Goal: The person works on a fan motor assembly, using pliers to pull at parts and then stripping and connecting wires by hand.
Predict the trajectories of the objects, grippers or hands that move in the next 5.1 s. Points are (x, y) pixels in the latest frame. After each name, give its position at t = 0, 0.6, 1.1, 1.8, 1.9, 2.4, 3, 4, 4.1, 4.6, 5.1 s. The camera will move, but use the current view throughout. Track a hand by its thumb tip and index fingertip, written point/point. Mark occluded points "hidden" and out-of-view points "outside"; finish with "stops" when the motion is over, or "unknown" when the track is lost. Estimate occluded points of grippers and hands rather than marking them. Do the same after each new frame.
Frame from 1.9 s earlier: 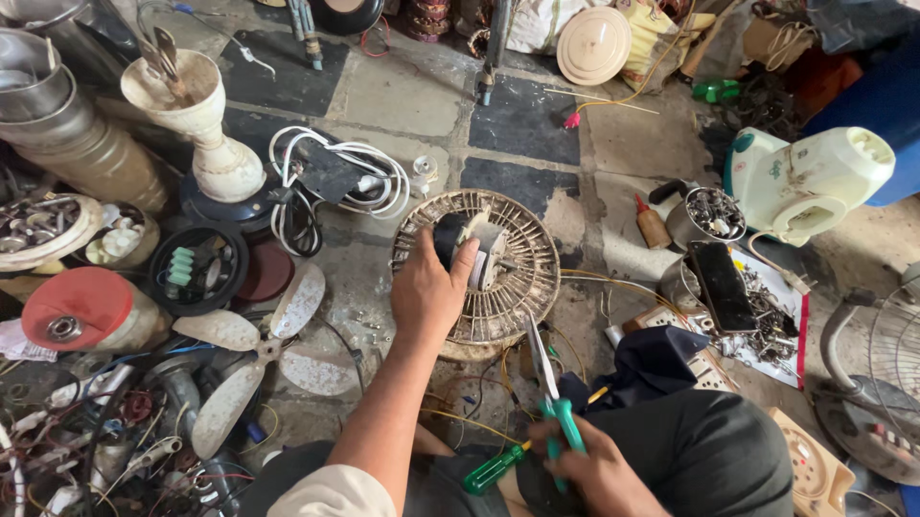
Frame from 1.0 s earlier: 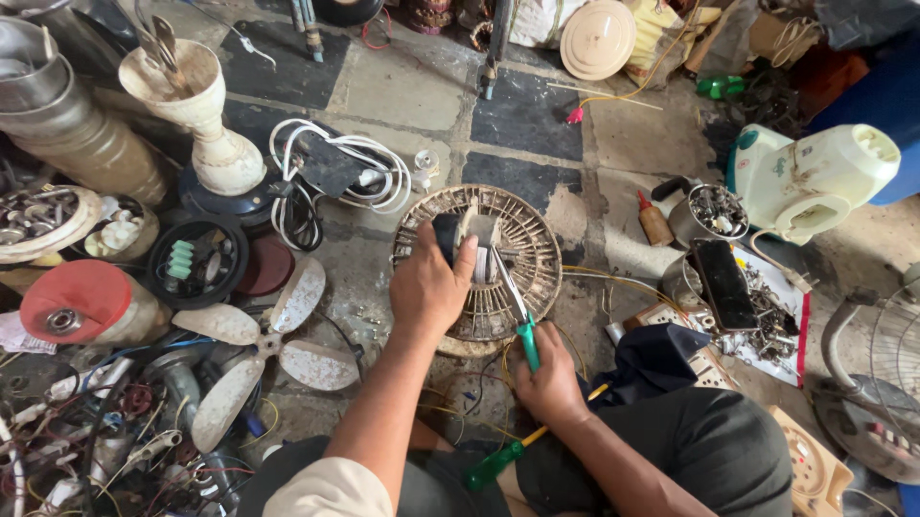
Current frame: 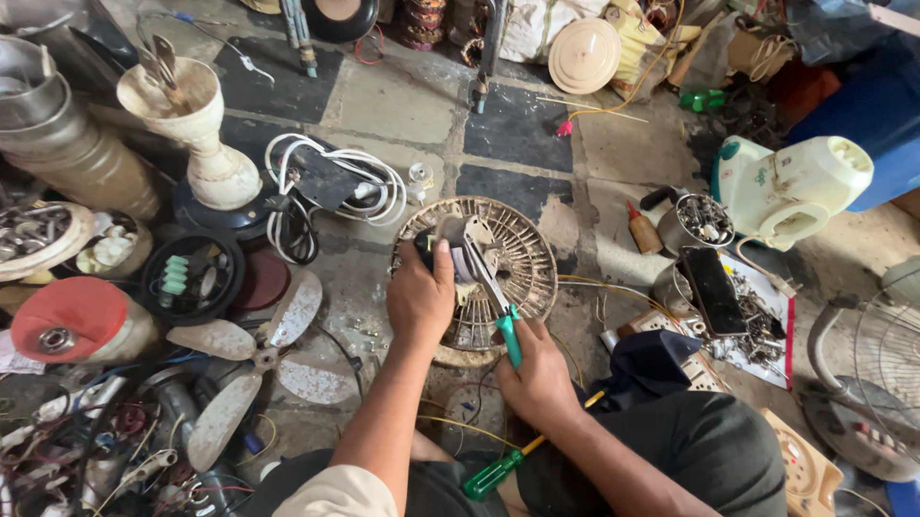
black and silver fan motor: (456, 248) (466, 249) (461, 246) (463, 245) (465, 244) (472, 248) (452, 235) (475, 253) (475, 254) (468, 258) (458, 255)
green-handled long-nose pliers: (503, 310) (508, 313) (501, 319) (527, 332) (521, 334) (538, 311) (524, 324) (556, 309) (554, 312) (567, 296) (532, 319)
left hand: (445, 241)/(418, 249) (462, 246)/(430, 242) (458, 245)/(424, 241) (429, 243)/(420, 251) (433, 243)/(419, 248) (420, 232)/(444, 225) (397, 234)/(417, 229) (419, 248)/(432, 240) (418, 250)/(438, 244) (410, 236)/(460, 243) (402, 246)/(419, 248)
right hand: (508, 359)/(507, 330) (506, 357)/(510, 327) (500, 385)/(503, 341) (532, 387)/(537, 337) (525, 399)/(532, 350) (562, 361)/(555, 323) (538, 376)/(539, 341) (561, 366)/(567, 325) (557, 371)/(567, 332) (593, 335)/(585, 305) (535, 374)/(542, 338)

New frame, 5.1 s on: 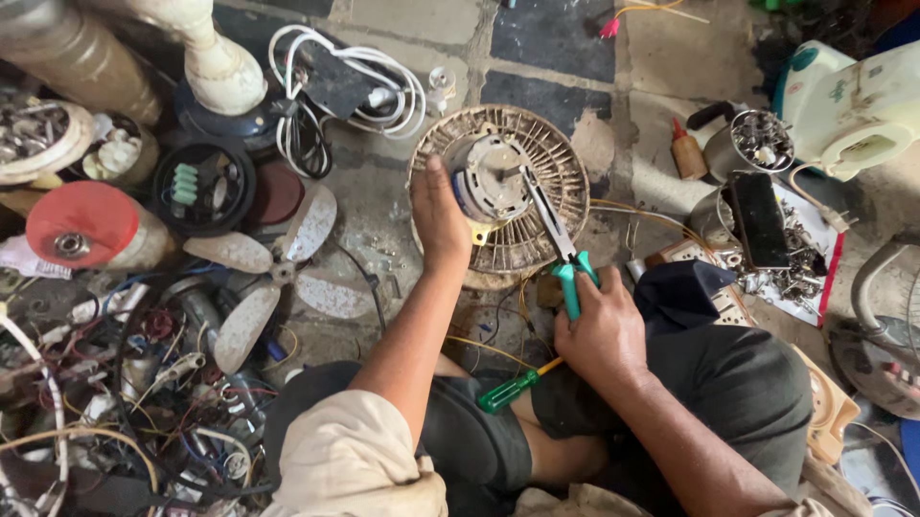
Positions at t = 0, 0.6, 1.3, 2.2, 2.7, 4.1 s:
black and silver fan motor: (490, 180) (498, 207) (490, 192) (491, 215) (489, 221) (491, 252)
green-handled long-nose pliers: (566, 254) (599, 257) (588, 245) (586, 250) (597, 251) (610, 230)
left hand: (429, 164)/(447, 170) (439, 164)/(482, 174) (428, 148)/(469, 158) (445, 159)/(479, 178) (452, 161)/(491, 187) (485, 181)/(490, 186)
right hand: (564, 311)/(575, 275) (626, 286)/(617, 260) (611, 281)/(605, 254) (592, 305)/(597, 263) (621, 296)/(614, 264) (642, 244)/(632, 217)

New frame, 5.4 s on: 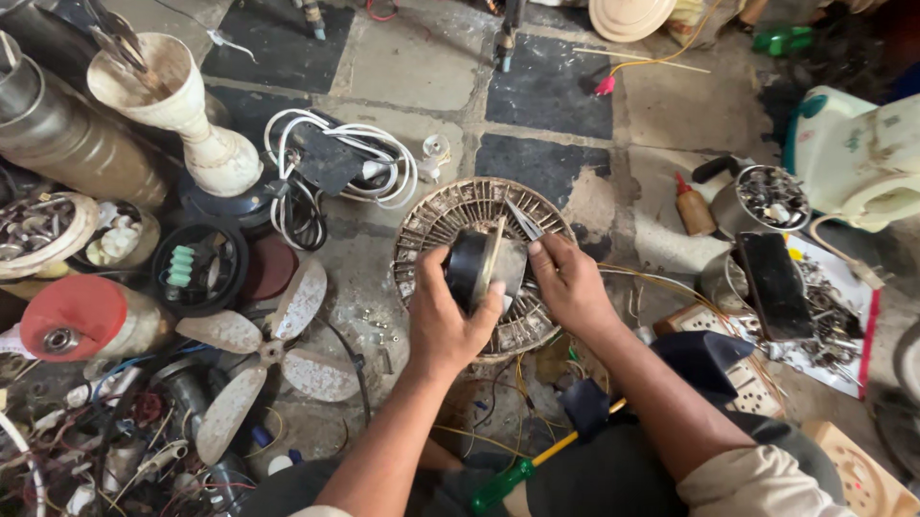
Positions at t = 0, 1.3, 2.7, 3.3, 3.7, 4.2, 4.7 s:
black and silver fan motor: (484, 270) (486, 263) (491, 263) (493, 258) (495, 258) (499, 261) (510, 264)
green-handled long-nose pliers: (536, 238) (582, 287) (615, 304) (628, 309) stops
left hand: (500, 284)/(449, 242) (509, 292)/(455, 228) (518, 288)/(461, 226) (519, 285)/(448, 221) (529, 294)/(449, 223) (541, 301)/(457, 229) (551, 302)/(466, 225)
right hand: (533, 248)/(539, 250) (576, 307)/(589, 286) (609, 352)/(611, 323) (533, 253)/(542, 250) (533, 247)/(540, 250) (543, 260)/(549, 249) (555, 258)/(549, 238)

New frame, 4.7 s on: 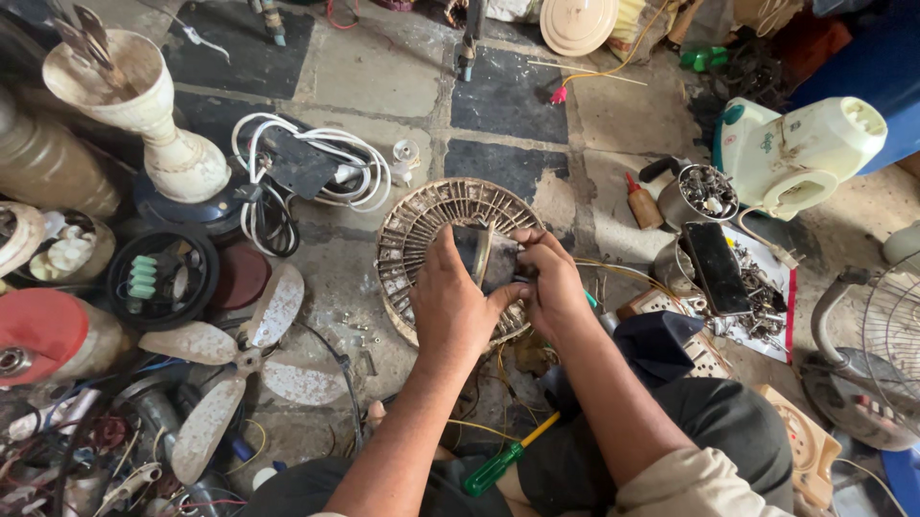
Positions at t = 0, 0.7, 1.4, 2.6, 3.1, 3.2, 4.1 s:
long thin metal bolt: hidden hidden hidden hidden hidden (392, 219) (459, 220)
left hand: (528, 291)/(445, 222) (530, 294)/(446, 224) (528, 287)/(434, 220) (441, 216)/(441, 215) (417, 208)/(417, 207) (401, 207)/(399, 207) (415, 188)/(413, 186)
right hand: (526, 253)/(519, 234) (534, 242)/(538, 224) (529, 247)/(530, 253) (516, 244)/(516, 245) (525, 240)/(524, 238) (525, 242)/(519, 235) (505, 240)/(504, 225)

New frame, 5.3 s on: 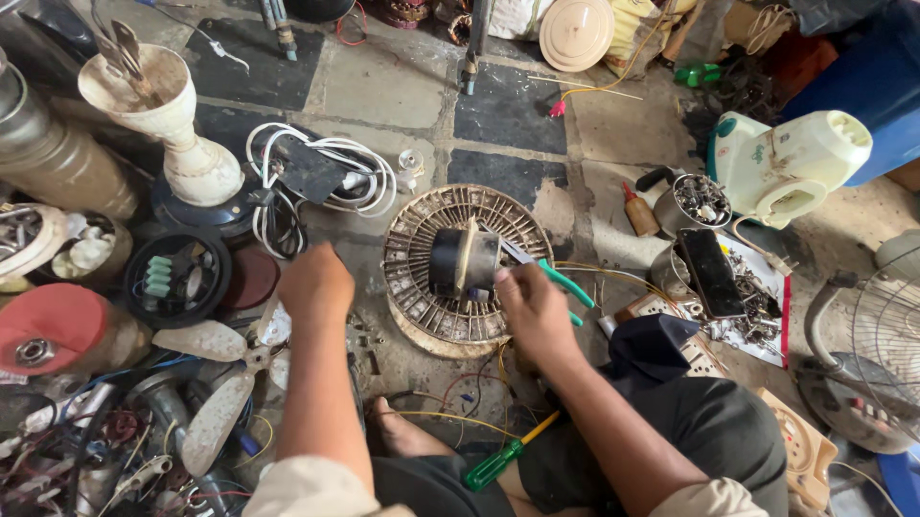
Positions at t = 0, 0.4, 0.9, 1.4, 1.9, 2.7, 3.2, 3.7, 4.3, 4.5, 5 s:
black and silver fan motor: (466, 260) (460, 267) (464, 271) (463, 264) (452, 254) (475, 260) (488, 264) (478, 262) (467, 260) stops
green-handled long-nose pliers: (542, 269) (542, 269) (542, 269) (528, 268) (565, 283) (563, 334) (581, 339) (566, 321) (557, 341) (563, 342) (582, 300)
left hand: (337, 262)/(333, 260) (419, 305)/(409, 273) (501, 305)/(418, 272) (494, 287)/(417, 247) (478, 269)/(424, 236) (512, 287)/(430, 240) (519, 293)/(445, 239) (511, 290)/(441, 238) (506, 283)/(429, 239) stops
right hand: (501, 275)/(508, 284) (489, 292)/(499, 295) (493, 294)/(504, 293) (529, 280)/(534, 266) (565, 329)/(565, 322) (570, 394)/(545, 369) (604, 394)/(570, 374) (569, 357)/(569, 332) (563, 399)/(538, 365) (568, 398)/(540, 368) (584, 335)/(581, 304)

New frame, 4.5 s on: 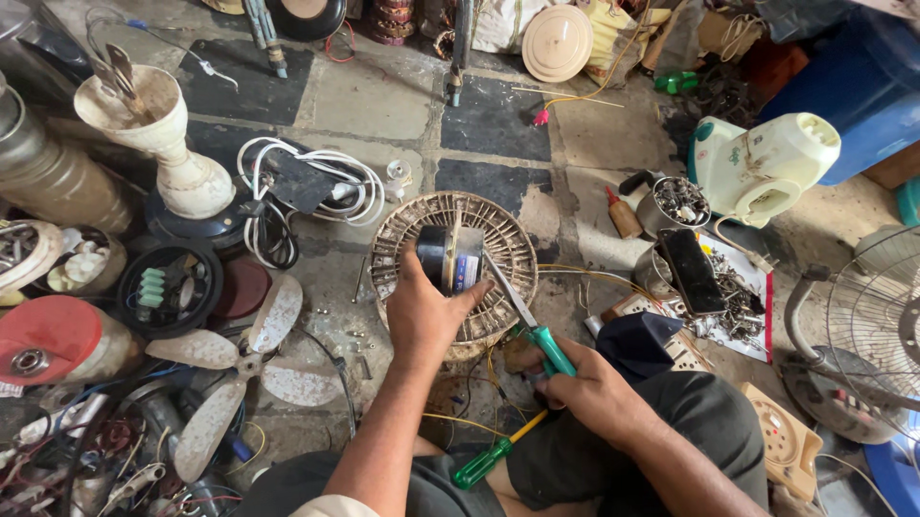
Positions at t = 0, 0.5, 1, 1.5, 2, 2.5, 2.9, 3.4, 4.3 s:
black and silver fan motor: (451, 258) (446, 256) (430, 253) (426, 254) (426, 253) (423, 255) (430, 250) (403, 250) (410, 249)
green-handled long-nose pliers: (536, 330) (554, 291) (501, 316) (501, 316) (501, 316) (501, 316) (495, 277) (500, 345) (472, 332)
left hand: (490, 284)/(413, 240) (483, 284)/(412, 242) (467, 268)/(390, 251) (461, 270)/(389, 250) (458, 271)/(388, 250) (459, 274)/(386, 249) (449, 282)/(393, 227) (424, 273)/(370, 222) (427, 281)/(368, 221)
right hand: (549, 389)/(521, 361) (565, 329)/(561, 300) (487, 246)/(498, 244) (455, 236)/(464, 236) (451, 230)/(462, 233) (452, 238)/(457, 234) (508, 315)/(519, 273) (546, 400)/(517, 384) (537, 370)/(505, 365)

